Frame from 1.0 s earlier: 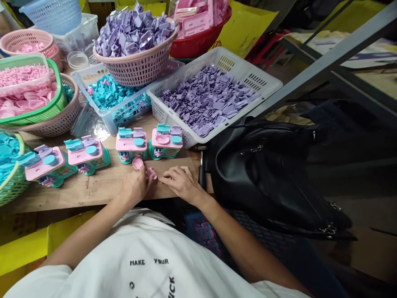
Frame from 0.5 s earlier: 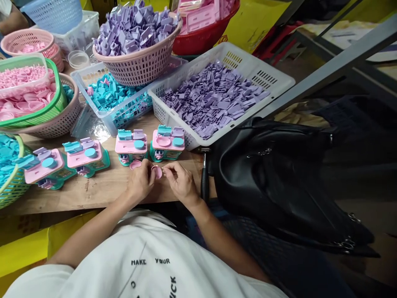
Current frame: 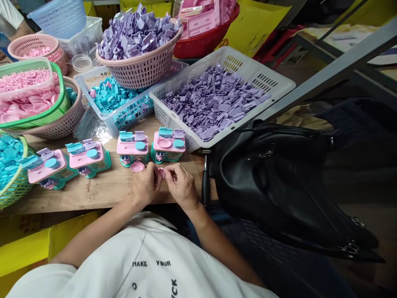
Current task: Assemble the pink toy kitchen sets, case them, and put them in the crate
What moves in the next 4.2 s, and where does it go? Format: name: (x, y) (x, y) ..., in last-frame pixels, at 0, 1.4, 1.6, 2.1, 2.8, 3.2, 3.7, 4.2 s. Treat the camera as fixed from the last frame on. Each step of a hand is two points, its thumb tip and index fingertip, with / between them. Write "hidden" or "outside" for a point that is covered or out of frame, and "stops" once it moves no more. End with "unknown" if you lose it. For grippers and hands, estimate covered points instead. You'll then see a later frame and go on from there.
small pink toy sink bowl: (160, 173) (124, 150) (124, 153) (128, 152) (128, 149) stops
tiny pink toy faucet: hidden hidden hidden hidden hidden (171, 180) (157, 169) (142, 179)
left hand: (160, 171)/(156, 175) (120, 147)/(121, 150) (121, 148)/(123, 152) (123, 148)/(123, 149) (124, 147)/(121, 148) (136, 170)/(130, 180) (124, 175)/(129, 170) (126, 175)/(124, 179)
right hand: (164, 170)/(164, 174) (127, 154)/(128, 151) (128, 154)/(128, 152) (129, 152)/(130, 153) (129, 155)/(128, 154) (172, 182)/(173, 184) (161, 171)/(157, 170) (147, 180)/(144, 178)

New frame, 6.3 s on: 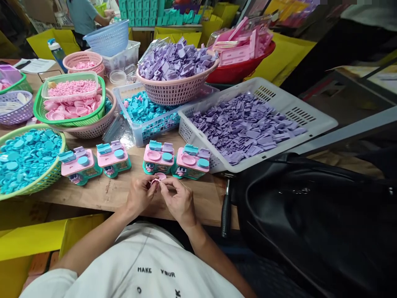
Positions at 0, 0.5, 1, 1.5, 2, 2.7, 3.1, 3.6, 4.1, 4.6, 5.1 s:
small pink toy sink bowl: (153, 183) (153, 183) (153, 183) (154, 184) (155, 184) (148, 185) (144, 186) (103, 164) (109, 162) (114, 161) (119, 160)
tiny pink toy faucet: (158, 181) (159, 182) (158, 182) (159, 182) (159, 183) (152, 184) (147, 185) hidden hidden hidden hidden
pink and teal toy kitchen set: (114, 158) (114, 158) (114, 158) (114, 158) (114, 158) (114, 158) (114, 158) (109, 163) (110, 163) (111, 163) (124, 160)
left hand: (156, 183)/(160, 181) (155, 182)/(160, 180) (155, 183)/(159, 180) (155, 184)/(160, 181) (156, 184)/(161, 182) (154, 185)/(159, 180) (144, 183)/(148, 184) (97, 169)/(99, 162) (104, 176)/(111, 165) (108, 179)/(113, 169) (94, 171)/(97, 162)
right hand: (161, 183)/(160, 186) (162, 184)/(161, 188) (161, 184)/(160, 188) (162, 185)/(161, 188) (162, 185)/(161, 188) (160, 186)/(159, 190) (146, 188)/(145, 187) (109, 166)/(110, 168) (110, 168)/(105, 171) (116, 173)/(108, 171) (168, 195)/(164, 189)

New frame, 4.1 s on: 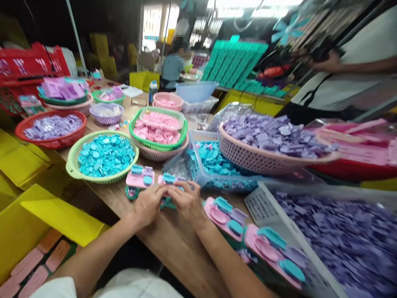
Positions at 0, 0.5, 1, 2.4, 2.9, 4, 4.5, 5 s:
small pink toy sink bowl: (170, 188) (175, 190) (180, 192) stops
small pink toy sink bowl: (209, 232) (209, 232) (209, 232) hidden (200, 248) (201, 243) (191, 235) (181, 227)
tiny pink toy faucet: hidden hidden hidden (231, 272) (223, 253) (215, 242) (210, 238) (187, 225)
pink and teal toy kitchen set: (169, 187) (171, 189) (184, 195) stops
left hand: (159, 196)/(169, 189) (160, 201)/(167, 194) (158, 189)/(164, 183) (195, 241)/(195, 244) (223, 247)/(206, 246) (217, 246)/(208, 240) (202, 238)/(208, 239) (185, 223)/(184, 228)
right hand: (170, 193)/(163, 193) (177, 203)/(170, 196) (218, 264)/(213, 252) (236, 273)/(234, 278) (225, 257)/(220, 256) (220, 248)/(215, 245) (211, 243)/(207, 241) (191, 238)/(191, 231)

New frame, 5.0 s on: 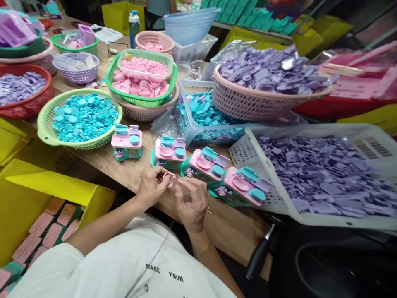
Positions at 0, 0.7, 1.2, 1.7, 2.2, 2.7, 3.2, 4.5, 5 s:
small pink toy sink bowl: (169, 180) (136, 170) (122, 147) hidden hidden hidden hidden hidden hidden
tiny pink toy faucet: (174, 176) (136, 168) hidden hidden hidden hidden hidden hidden hidden
left hand: (172, 175)/(171, 179) (134, 169)/(137, 172) (116, 143)/(121, 146) (118, 146)/(123, 141) (126, 128)/(130, 126) (127, 129)/(128, 119) (123, 132)/(125, 124) unknown
right hand: (176, 185)/(176, 180) (140, 169)/(139, 172) (122, 148)/(122, 147) (126, 143)/(126, 143) (129, 140)/(129, 141) unknown

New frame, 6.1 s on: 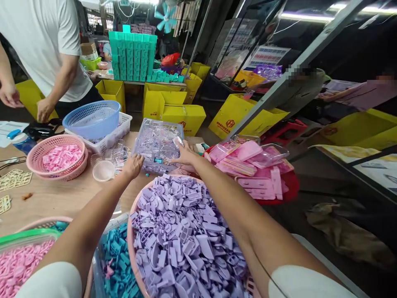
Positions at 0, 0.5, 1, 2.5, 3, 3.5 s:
clear plastic cases: (122, 156) (122, 156) (122, 156) (110, 171) (75, 203) hidden
left hand: (140, 164)/(144, 162) (126, 167)/(126, 156) (113, 175)/(107, 171) (109, 172)/(109, 163) (90, 185)/(93, 168) outside
right hand: (169, 163)/(175, 141) (169, 167)/(171, 151) (158, 153)/(171, 149) (119, 173)/(122, 165) (112, 184)/(119, 178) outside

